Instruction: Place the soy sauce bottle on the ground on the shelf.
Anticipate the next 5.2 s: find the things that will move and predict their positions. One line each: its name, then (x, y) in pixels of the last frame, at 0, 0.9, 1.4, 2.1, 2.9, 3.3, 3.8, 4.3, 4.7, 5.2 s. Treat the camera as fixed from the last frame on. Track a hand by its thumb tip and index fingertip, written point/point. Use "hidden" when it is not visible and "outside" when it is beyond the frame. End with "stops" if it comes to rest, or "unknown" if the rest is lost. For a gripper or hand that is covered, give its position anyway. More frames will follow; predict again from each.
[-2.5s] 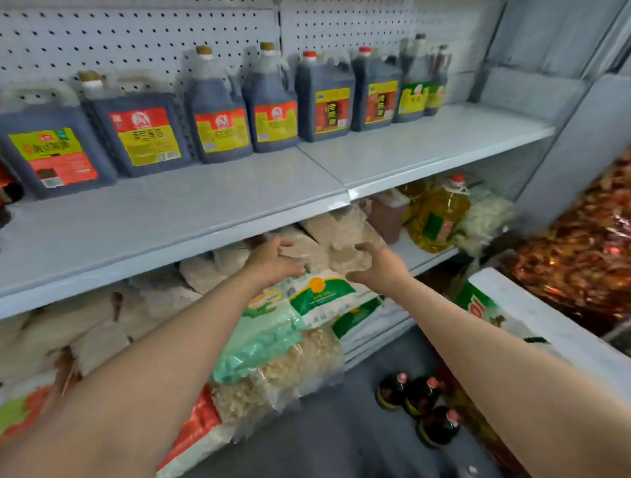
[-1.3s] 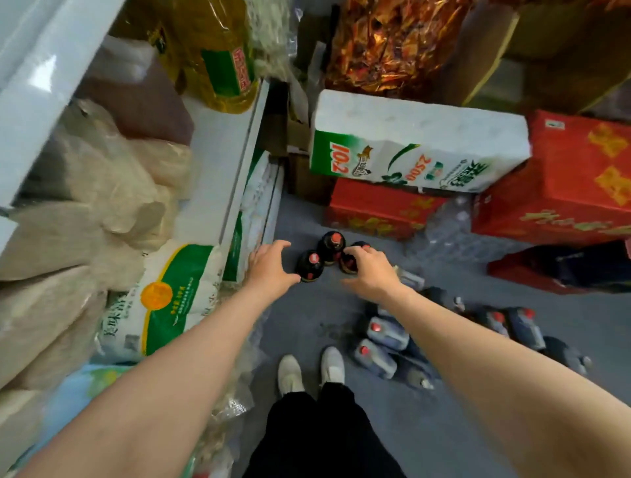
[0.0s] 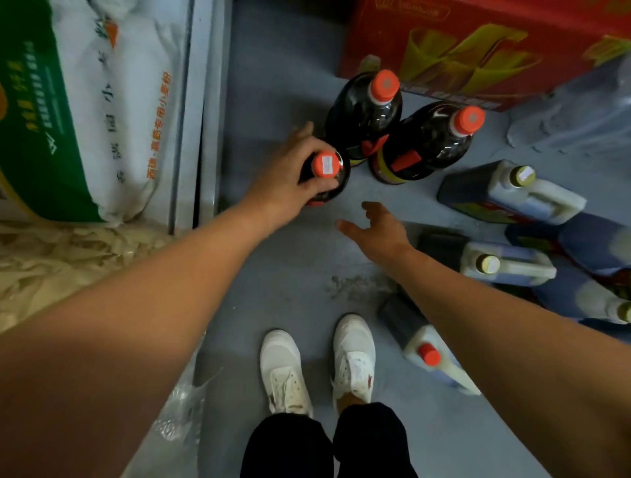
large soy sauce bottle with red cap: (324, 174) (324, 191) (309, 212) (294, 216) (306, 306) outside hidden hidden hidden hidden
left hand: (331, 186)/(330, 156) (337, 200)/(326, 154) (321, 198)/(302, 169) (283, 170)/(277, 166) (278, 241)/(263, 227) unknown
right hand: (337, 219)/(364, 200) (315, 225)/(341, 186) (315, 239)/(331, 208) (299, 256)/(320, 217) (329, 365)/(347, 291) outside unknown

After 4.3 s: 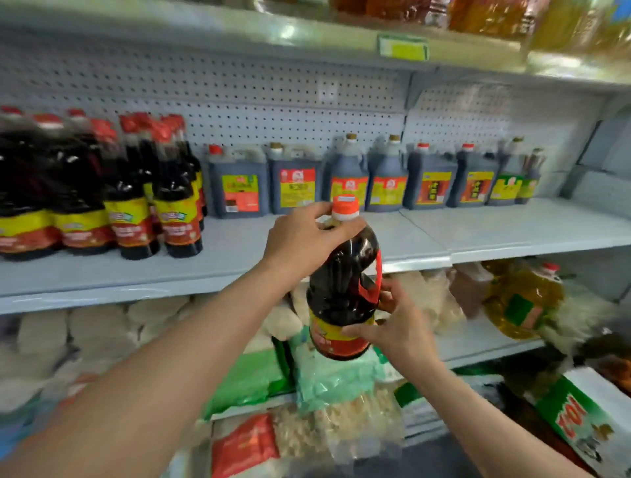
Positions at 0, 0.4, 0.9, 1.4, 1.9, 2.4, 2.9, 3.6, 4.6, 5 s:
large soy sauce bottle with red cap: (344, 284) (160, 237) outside outside outside outside outside outside outside outside
left hand: (366, 218)/(353, 210) (120, 150)/(119, 149) outside outside outside outside outside outside (5, 242)/outside (241, 267)/(228, 236)
right hand: (342, 336)/(368, 290) (133, 285)/(176, 240) outside outside outside outside outside outside (60, 249)/(88, 233) (272, 276)/(281, 249)

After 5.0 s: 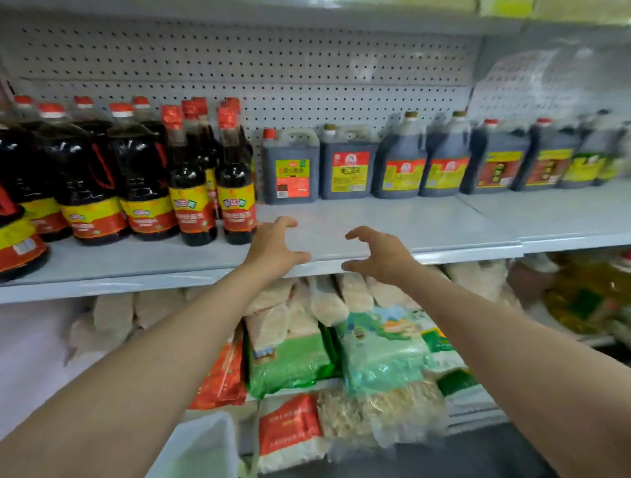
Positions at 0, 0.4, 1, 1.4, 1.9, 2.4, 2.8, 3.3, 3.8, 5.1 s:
left hand: (310, 257)/(295, 225) (488, 307)/(475, 272) (598, 370)/(598, 346) (591, 431)/(593, 414) outside/(549, 477) outside outside outside outside outside
right hand: (342, 266)/(348, 239) (518, 317)/(527, 288) outside (625, 474)/outside outside outside outside outside outside outside

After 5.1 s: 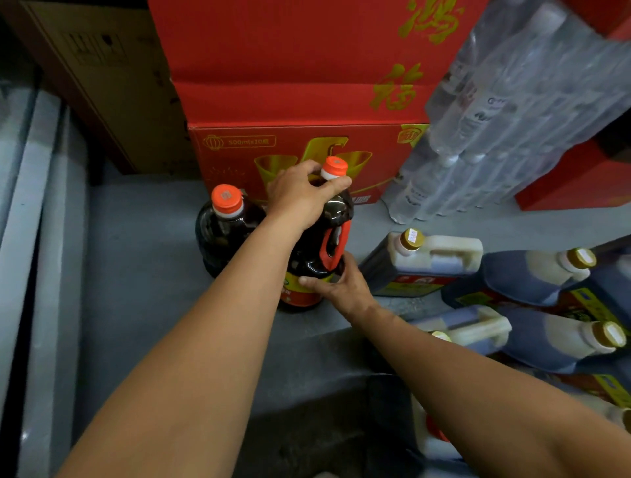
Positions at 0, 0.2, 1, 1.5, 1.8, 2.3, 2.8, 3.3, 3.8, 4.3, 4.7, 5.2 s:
large soy sauce bottle with red cap: (315, 239) (309, 234) (326, 236) (327, 211) (325, 208) (338, 202) (338, 183) hidden hidden hidden hidden hidden
left hand: (352, 172)/(330, 167) (329, 166)/(319, 166) (370, 162)/(357, 163) (360, 97)/(343, 116) (353, 108)/(341, 108) (377, 155)/(378, 97) (381, 126)/(373, 54) unknown
right hand: (297, 282)/(324, 249) (290, 281)/(320, 243) (303, 283)/(320, 254) (319, 268)/(330, 233) (333, 264)/(327, 236) (339, 254)/(331, 235) (341, 239)/(331, 231) unknown

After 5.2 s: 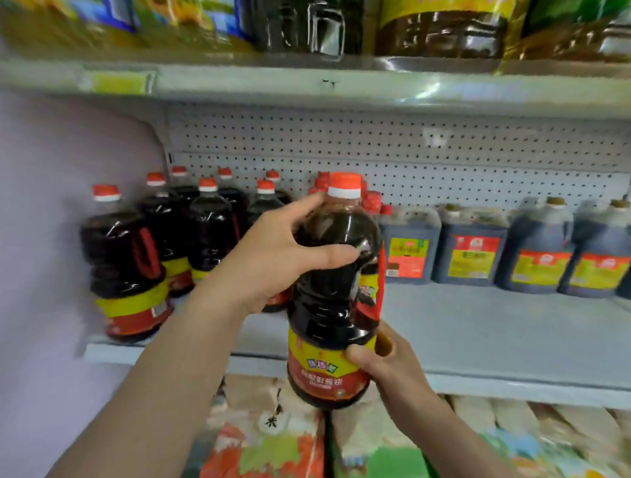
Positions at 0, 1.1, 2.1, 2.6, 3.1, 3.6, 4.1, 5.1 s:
large soy sauce bottle with red cap: (335, 296) (189, 262) (223, 287) hidden hidden hidden hidden hidden
left hand: (358, 261)/(349, 204) (191, 240)/(194, 204) (502, 332)/(475, 299) outside outside outside outside outside
right hand: (339, 351)/(340, 315) (203, 311)/(218, 281) (520, 355)/(523, 344) outside outside outside outside outside

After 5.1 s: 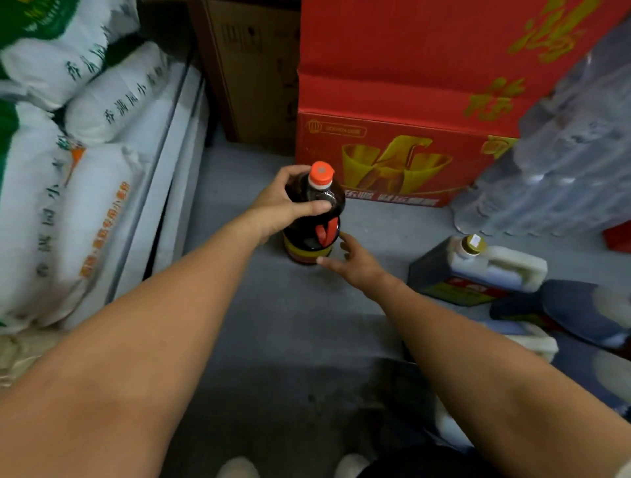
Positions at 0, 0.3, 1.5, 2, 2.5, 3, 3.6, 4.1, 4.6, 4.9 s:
large soy sauce bottle with red cap: (314, 217) (314, 221) (316, 218) (315, 219) (316, 212) (306, 310) hidden hidden hidden hidden
left hand: (329, 209)/(311, 173) (333, 213)/(313, 167) (320, 222)/(309, 183) (321, 219)/(309, 183) (328, 195)/(315, 177) (311, 253)/(294, 243) unknown
right hand: (316, 259)/(339, 233) (315, 265)/(332, 231) (298, 262)/(323, 222) (294, 260)/(326, 222) (295, 259)/(316, 231) (298, 382)/(309, 333) unknown

